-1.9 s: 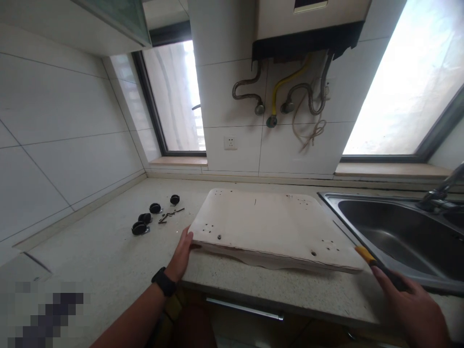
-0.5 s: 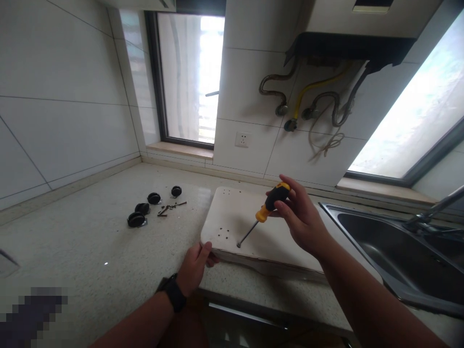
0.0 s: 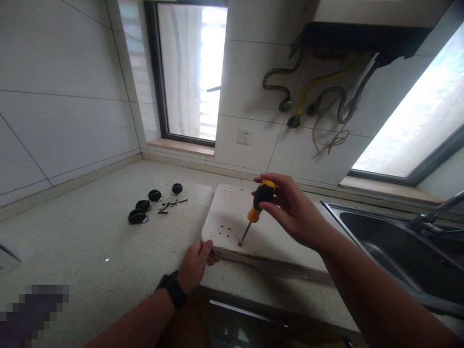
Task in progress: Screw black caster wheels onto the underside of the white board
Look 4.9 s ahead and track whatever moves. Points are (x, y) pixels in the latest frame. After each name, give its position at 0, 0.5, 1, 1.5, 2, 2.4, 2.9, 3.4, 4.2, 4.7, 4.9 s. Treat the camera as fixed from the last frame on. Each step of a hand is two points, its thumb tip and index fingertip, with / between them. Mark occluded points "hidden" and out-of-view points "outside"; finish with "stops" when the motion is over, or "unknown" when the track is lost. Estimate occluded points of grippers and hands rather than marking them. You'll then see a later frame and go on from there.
right hand: (263, 205)/(260, 179) (260, 198)/(248, 170) (256, 200)/(246, 174) (256, 197)/(250, 178) (256, 195)/(257, 183) (259, 202)/(255, 183) (261, 203)/(255, 181) (264, 205)/(256, 179) (255, 210)/(253, 178) (256, 209)/(250, 180) (255, 204)/(250, 173)

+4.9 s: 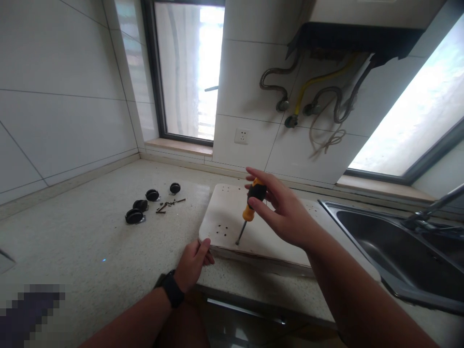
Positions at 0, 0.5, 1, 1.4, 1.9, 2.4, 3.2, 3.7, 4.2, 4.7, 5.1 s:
yellow and black screwdriver: (249, 211) (251, 211) (249, 212) (248, 212) (248, 212) (248, 210) (241, 208) (241, 207) (247, 205) (241, 204) (240, 205)
left hand: (209, 237)/(211, 253) (208, 237)/(211, 254) (208, 237)/(211, 254) (209, 237)/(211, 254) (209, 237)/(211, 253) (209, 237)/(210, 253) (220, 250)/(216, 249) stops
right hand: (251, 203)/(246, 172) (249, 202)/(244, 178) (248, 203)/(244, 180) (245, 205)/(239, 179) (249, 205)/(244, 176) (252, 201)/(248, 175) (241, 195)/(235, 172) (240, 197)/(234, 169) (244, 192)/(246, 169) (235, 194)/(238, 169) (243, 193)/(236, 170)

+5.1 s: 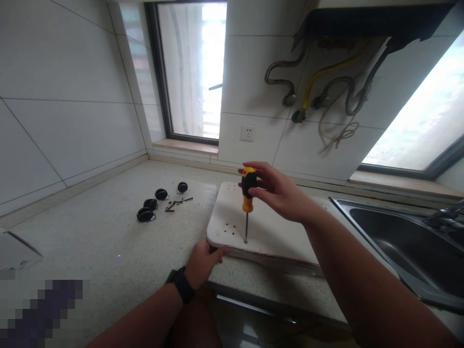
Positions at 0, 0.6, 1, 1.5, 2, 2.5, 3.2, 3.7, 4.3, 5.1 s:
yellow and black screwdriver: (247, 203) (253, 203) (256, 206) (253, 207) (252, 209) (251, 203) (251, 206) (254, 203) (253, 202) (250, 205)
right hand: (250, 191)/(243, 167) (252, 188)/(254, 169) (248, 189)/(253, 174) (247, 196)/(247, 176) (253, 194)/(244, 171) (250, 189)/(243, 163) (251, 195)/(237, 166) (254, 190)/(245, 164) (253, 186)/(249, 161) (254, 191)/(241, 166)

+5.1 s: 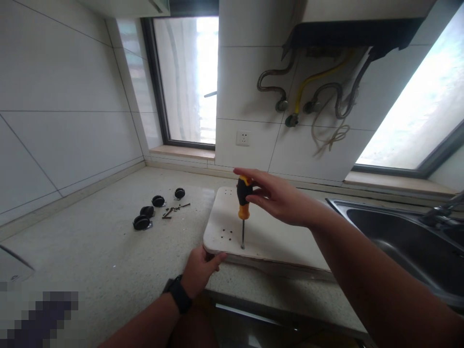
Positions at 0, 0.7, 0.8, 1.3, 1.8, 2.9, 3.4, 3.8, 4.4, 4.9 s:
right hand: (247, 196)/(234, 172) (244, 197)/(236, 176) (241, 198)/(237, 177) (252, 197)/(237, 174) (252, 196)/(241, 173) (247, 195)/(244, 178) (240, 198)/(240, 179) (248, 200)/(239, 176) (247, 197)/(236, 170) (247, 196)/(239, 175)

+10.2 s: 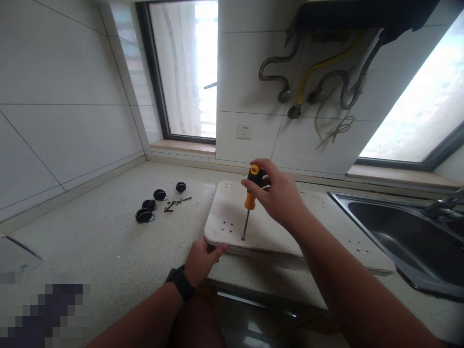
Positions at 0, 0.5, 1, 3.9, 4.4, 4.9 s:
yellow and black screwdriver: (250, 200) (323, 192) (412, 241) (386, 255) stops
left hand: (227, 245)/(223, 243) (227, 245)/(223, 244) (220, 235)/(219, 252) (224, 227)/(223, 222) (287, 258)/(294, 256) (345, 274)/(353, 273)
right hand: (243, 181)/(249, 168) (343, 169)/(359, 157) (440, 256)/(438, 249) (404, 262)/(403, 254) (406, 262)/(407, 257) (411, 263)/(409, 263)

